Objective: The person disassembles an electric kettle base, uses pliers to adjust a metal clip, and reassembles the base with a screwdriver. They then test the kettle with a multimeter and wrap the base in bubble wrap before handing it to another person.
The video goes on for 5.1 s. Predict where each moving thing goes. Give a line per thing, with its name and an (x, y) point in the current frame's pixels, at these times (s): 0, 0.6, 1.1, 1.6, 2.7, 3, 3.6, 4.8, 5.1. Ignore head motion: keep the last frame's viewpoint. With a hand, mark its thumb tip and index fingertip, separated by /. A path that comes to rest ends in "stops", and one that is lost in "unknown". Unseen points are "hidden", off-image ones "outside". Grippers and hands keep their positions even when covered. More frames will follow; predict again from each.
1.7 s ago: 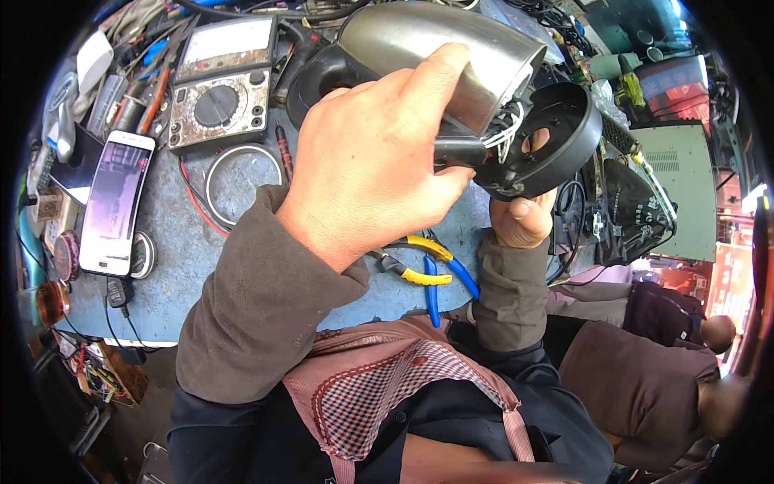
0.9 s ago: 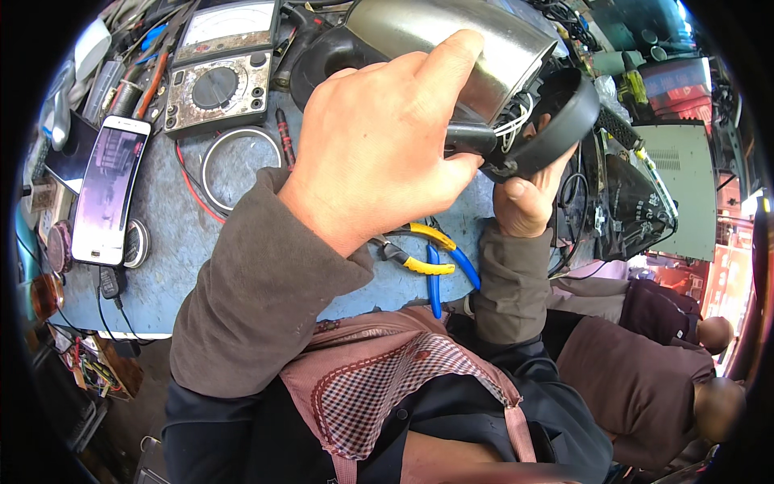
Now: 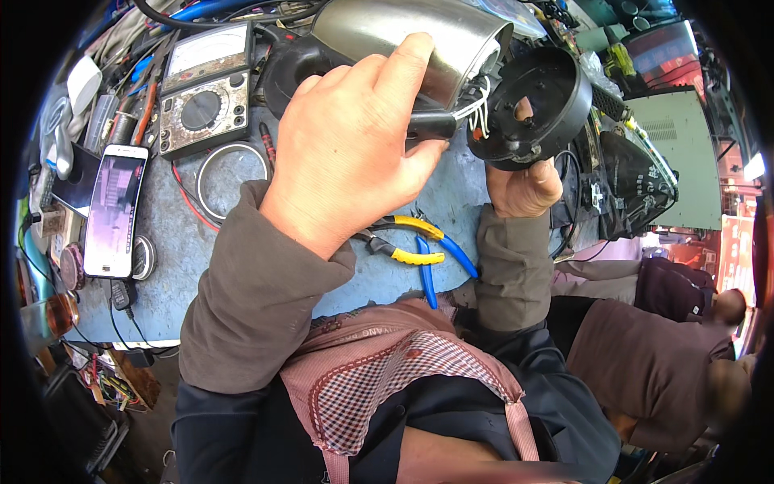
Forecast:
stainless steel electric kettle: (405, 51) (385, 45) (375, 45) (400, 44) (401, 52) (395, 50) (398, 50) (392, 53) (387, 56)
round black kettle base cover: (532, 109) (515, 99) (505, 94) (473, 90) (499, 104) (496, 103) (494, 109) (490, 120) (485, 120)
left hand: (420, 138)/(439, 45) (432, 132)/(469, 118) (459, 131)/(457, 107) (410, 155)/(442, 105) (452, 177)/(449, 134) (453, 171)/(451, 128) (442, 179)/(451, 123) (445, 196)/(446, 131) (447, 194)/(450, 130)
right hand: (534, 164)/(533, 87) (500, 162)/(532, 61) (482, 166)/(522, 60) (441, 171)/(510, 57) (473, 177)/(479, 87) (477, 177)/(478, 84) (469, 180)/(473, 100) (466, 192)/(462, 123) (463, 194)/(460, 128)

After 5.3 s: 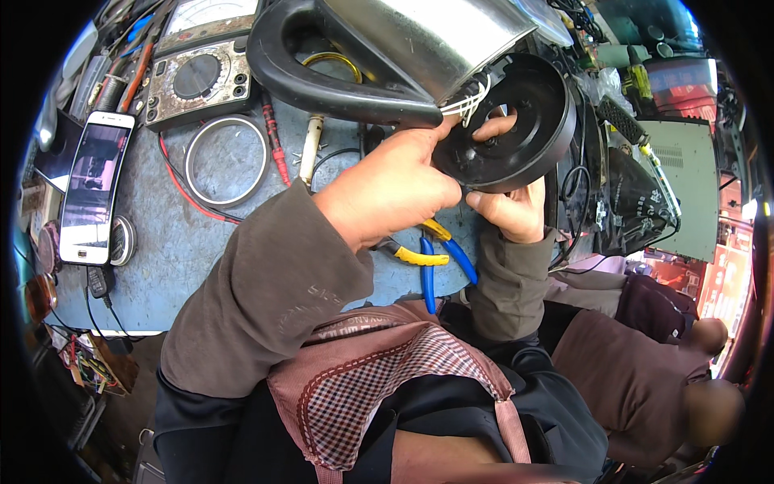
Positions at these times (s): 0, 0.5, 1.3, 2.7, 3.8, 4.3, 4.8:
stainless steel electric kettle: (417, 36) (415, 37) (426, 31) (409, 20) (475, 32) (473, 49) (457, 36)
round black kettle base cover: (508, 123) (506, 122) (510, 101) (486, 69) (478, 46) (473, 60) (460, 46)
left hand: (461, 196)/(476, 124) (451, 192)/(462, 118) (442, 177)/(458, 117) (381, 101)/(425, 15) (376, 3)/outside (443, 12)/outside outside
right hand: (474, 199)/(480, 129) (472, 196)/(479, 124) (461, 166)/(495, 90) (429, 119)/(478, 76) (508, 77)/(580, 13) (520, 82)/(556, 19) (517, 68)/(555, 15)

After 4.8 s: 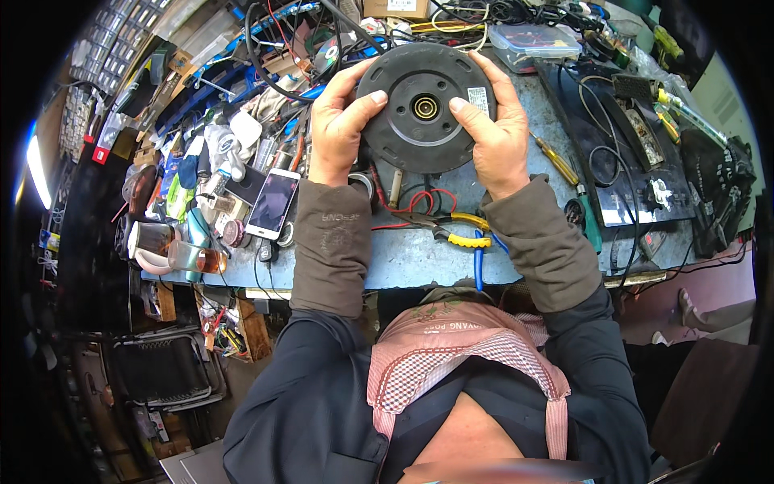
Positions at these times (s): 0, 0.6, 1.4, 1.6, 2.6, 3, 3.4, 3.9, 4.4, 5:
stainless steel electric kettle: (420, 104) (419, 108) (417, 112) (416, 110) (421, 107) (426, 105) (428, 100) (427, 101) (425, 101) (426, 89)
round black kettle base cover: (424, 108) (424, 111) (420, 117) (420, 114) (426, 112) (430, 108) (432, 102) (430, 106) (429, 107) (436, 90)
left hand: (381, 95)/(378, 61) (396, 99)/(379, 71) (388, 104)/(379, 73) (388, 102)/(380, 71) (387, 90)/(385, 69) (390, 87)/(385, 67) (394, 83)/(396, 67) (397, 91)/(393, 64) (403, 100)/(392, 65) (411, 83)/(404, 59)
right hand: (453, 102)/(465, 55) (451, 104)/(465, 61) (440, 108)/(458, 61) (443, 103)/(455, 57) (440, 111)/(459, 53) (464, 85)/(461, 60) (464, 80)/(465, 56) (461, 80)/(463, 57) (460, 79)/(461, 55) (463, 119)/(477, 106)

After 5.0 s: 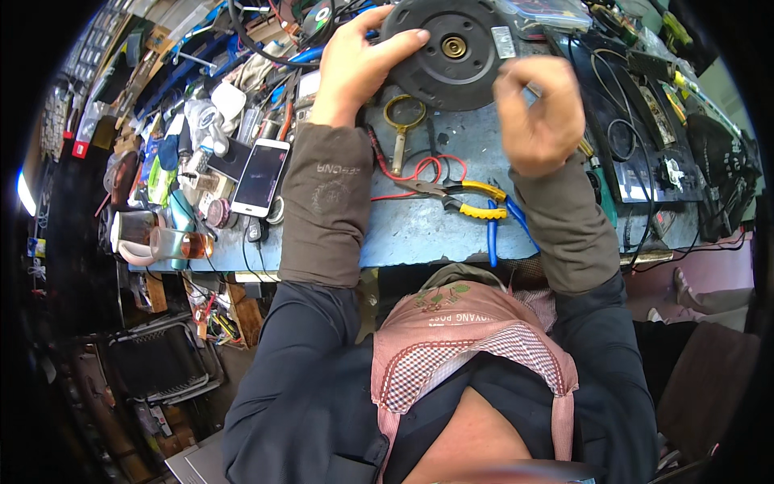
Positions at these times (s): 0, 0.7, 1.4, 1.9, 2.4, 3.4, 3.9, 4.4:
stainless steel electric kettle: (440, 46) (453, 54) (455, 53) (456, 54) (458, 56) stops
round black kettle base cover: (451, 48) (466, 59) (466, 60) (465, 61) stops
small metal screw: hidden hidden (427, 98) (447, 69) (447, 71) (455, 72) (449, 73) (448, 76)
left hand: (425, 38)/(415, 15) (441, 50)/(415, 18) (439, 55)/(407, 24) stops
right hand: (489, 78)/(506, 65) (401, 155)/(408, 152) (434, 115)/(429, 103) (454, 74)/(454, 65) (456, 74)/(457, 65) (512, 64)/(514, 60) (585, 213)/(603, 193) (589, 214)/(605, 200)

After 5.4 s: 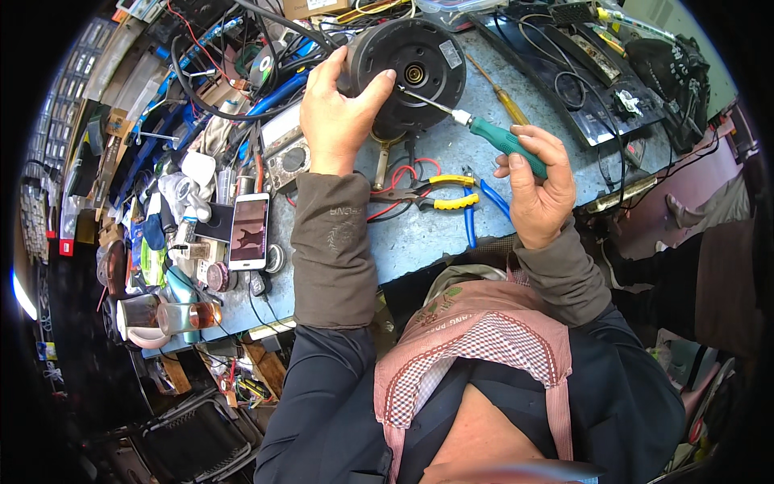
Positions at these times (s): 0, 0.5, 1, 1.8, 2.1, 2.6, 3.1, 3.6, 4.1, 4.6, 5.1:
round black kettle base cover: (412, 75) (412, 75) (419, 76) (433, 85) stops
green-handled screwdriver: (486, 128) (482, 124) (478, 110) (509, 129) (505, 127) (511, 131) (506, 128) (499, 131) (506, 132) (497, 126) (508, 146)
left hand: (388, 76)/(342, 51) (389, 76)/(344, 51) (396, 81)/(349, 53) (411, 94)/(362, 57) (411, 93)/(362, 54) (410, 93)/(363, 55) (409, 94)/(360, 56) (409, 95)/(361, 56) (409, 96)/(363, 55) (408, 95)/(364, 55) (314, 86)/(315, 85)
right hand: (510, 158)/(519, 135) (505, 152)/(513, 129) (493, 139)/(491, 96) (514, 133)/(524, 97) (509, 134)/(521, 95) (508, 130)/(521, 98) (511, 126)/(509, 109) (499, 139)/(503, 123) (497, 137)/(511, 109) (506, 125)/(500, 121) (534, 151)/(519, 143)

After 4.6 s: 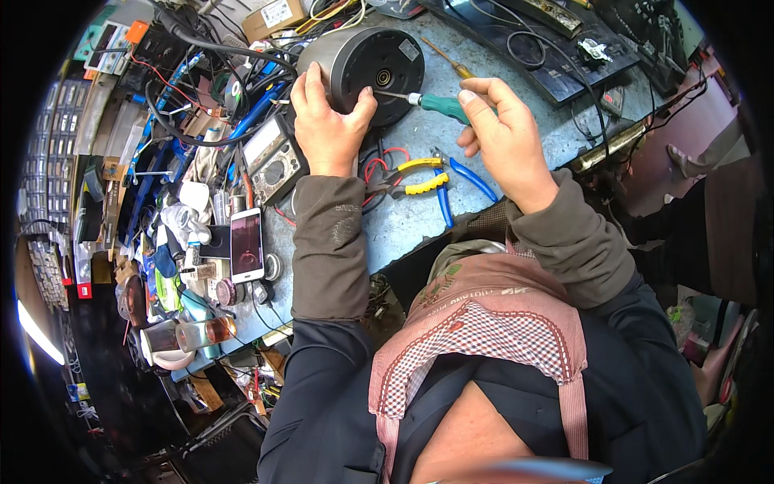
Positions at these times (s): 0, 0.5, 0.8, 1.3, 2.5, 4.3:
green-handled screwdriver: (437, 104) (459, 120) (454, 122) (455, 118) (466, 96) (464, 68)
left hand: (368, 92)/(317, 64) (275, 104)/(279, 102) (356, 170)/(357, 157) (336, 148)/(334, 152) (391, 66)/(405, 61) (391, 66)/(363, 29)
right hand: (460, 100)/(457, 98) (499, 120)/(484, 116) (492, 118)/(477, 116) (495, 116)/(478, 114) (488, 121)/(485, 97) (490, 69)/(486, 54)

